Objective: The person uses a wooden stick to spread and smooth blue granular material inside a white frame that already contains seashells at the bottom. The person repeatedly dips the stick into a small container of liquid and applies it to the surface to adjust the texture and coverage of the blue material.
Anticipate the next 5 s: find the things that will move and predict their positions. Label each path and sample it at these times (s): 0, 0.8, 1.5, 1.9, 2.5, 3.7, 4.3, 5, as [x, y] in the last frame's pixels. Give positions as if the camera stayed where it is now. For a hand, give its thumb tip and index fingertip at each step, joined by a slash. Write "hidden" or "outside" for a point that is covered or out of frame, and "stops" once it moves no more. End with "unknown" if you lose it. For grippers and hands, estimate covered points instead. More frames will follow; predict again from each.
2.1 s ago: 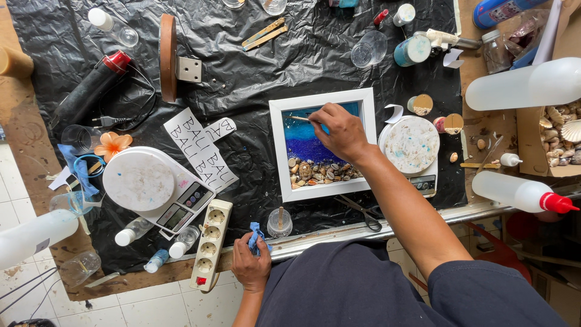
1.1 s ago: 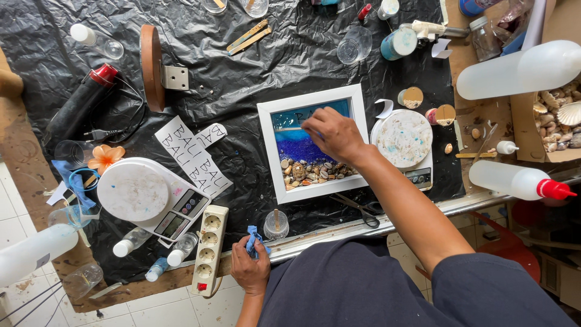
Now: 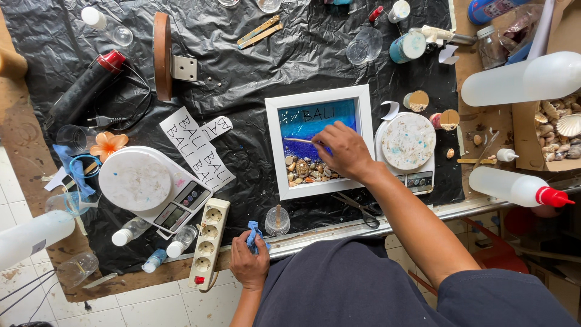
wooden craft stick: [301, 141] [302, 142] [306, 146] [307, 144] [304, 147] [301, 149] [301, 125] [300, 123]
right hand: [317, 145]/[316, 141] [317, 145]/[316, 143] [321, 148]/[321, 146] [321, 148]/[321, 146] [318, 150]/[318, 146] [314, 150]/[311, 147] [312, 127]/[310, 124] [309, 126]/[309, 124]

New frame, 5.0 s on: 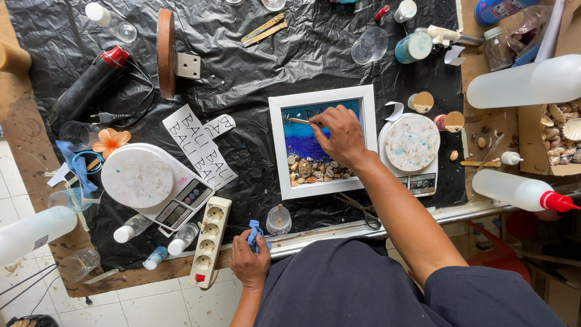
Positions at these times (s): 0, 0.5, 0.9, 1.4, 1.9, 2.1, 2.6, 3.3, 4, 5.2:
wooden craft stick: [304, 122] [304, 140] [311, 140] [353, 135] [335, 133] [322, 133] [345, 124] [357, 121] [355, 119] [326, 130]
right hand: [313, 125]/[312, 123] [318, 144]/[317, 140] [324, 147]/[324, 142] [356, 150]/[355, 141] [339, 150]/[334, 145] [321, 152]/[321, 145] [340, 143]/[341, 142] [353, 133]/[353, 133] [351, 131]/[351, 131] [326, 150]/[325, 147]

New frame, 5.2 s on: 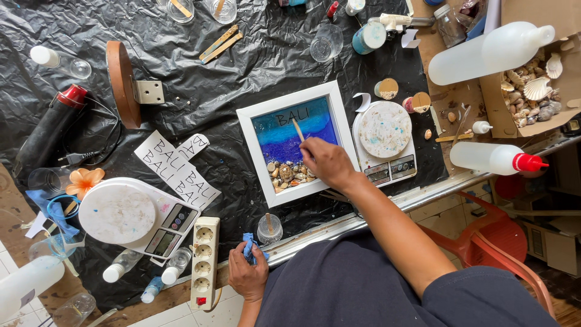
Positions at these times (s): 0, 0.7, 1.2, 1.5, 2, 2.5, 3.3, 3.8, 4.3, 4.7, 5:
wooden craft stick: [300, 133] [282, 131] [327, 122] [325, 120] [302, 132] [327, 130] [287, 131] [313, 126] [314, 122] [325, 123] [328, 126]
right hand: [303, 152]/[302, 150] [286, 148]/[285, 145] [324, 141]/[325, 139] [321, 136]/[323, 135] [304, 154]/[304, 153] [324, 150]/[327, 148] [290, 152]/[292, 149] [311, 144]/[312, 144] [312, 139]/[314, 138] [321, 142]/[324, 142] [323, 145]/[326, 144]

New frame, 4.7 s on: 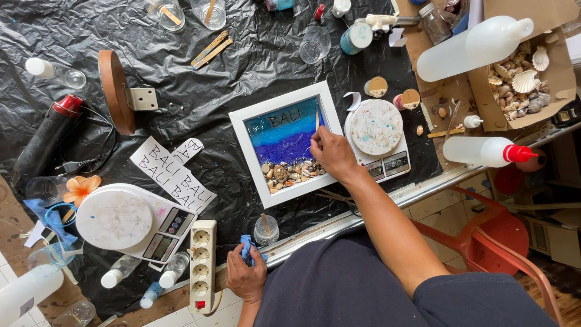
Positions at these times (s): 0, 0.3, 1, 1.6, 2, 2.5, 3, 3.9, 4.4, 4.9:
wooden craft stick: [317, 124] [320, 126] [321, 135] [309, 134] [322, 134] [324, 135] [326, 138] [305, 133] [301, 146] [298, 141]
right hand: [314, 142]/[316, 142] [316, 145]/[319, 144] [317, 154]/[321, 154] [308, 155]/[310, 154] [318, 153]/[322, 152] [320, 153]/[323, 152] [322, 157]/[325, 156] [320, 129]/[325, 127] [315, 139]/[317, 135] [313, 137]/[316, 135]

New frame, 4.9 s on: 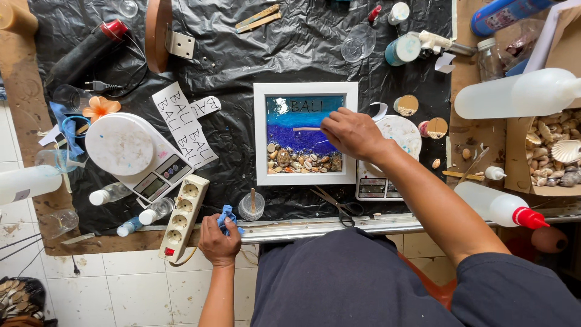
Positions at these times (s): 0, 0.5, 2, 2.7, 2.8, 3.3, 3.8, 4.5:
wooden craft stick: [309, 129] [292, 137] [284, 137] [280, 137] [282, 135] [300, 138] [300, 133] [320, 134]
right hand: [325, 130]/[328, 129] [309, 138]/[312, 140] [300, 136]/[301, 137] [295, 132]/[296, 134] [296, 129]/[298, 131] [314, 129]/[318, 130] [316, 116]/[315, 120] [334, 113]/[330, 118]

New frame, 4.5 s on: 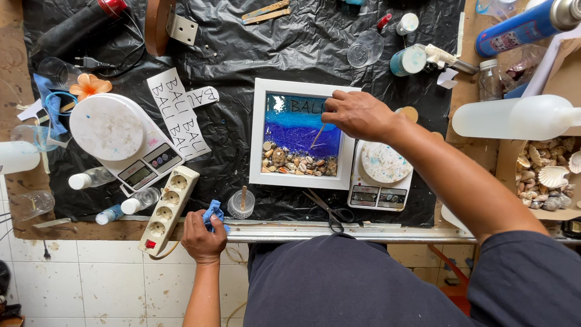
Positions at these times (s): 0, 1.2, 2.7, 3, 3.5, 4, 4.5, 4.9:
wooden craft stick: [318, 136] [324, 143] [327, 136] [328, 127] [330, 137] [322, 129] [325, 120] [335, 125]
left hand: [211, 217]/[206, 214] [212, 210]/[212, 203] stops
right hand: [335, 116]/[330, 121] [326, 161]/[328, 160] [314, 155]/[316, 150] [308, 145]/[314, 141] [311, 153]/[316, 153] [305, 148]/[309, 146] [309, 139]/[313, 135] [313, 139]/[319, 140]

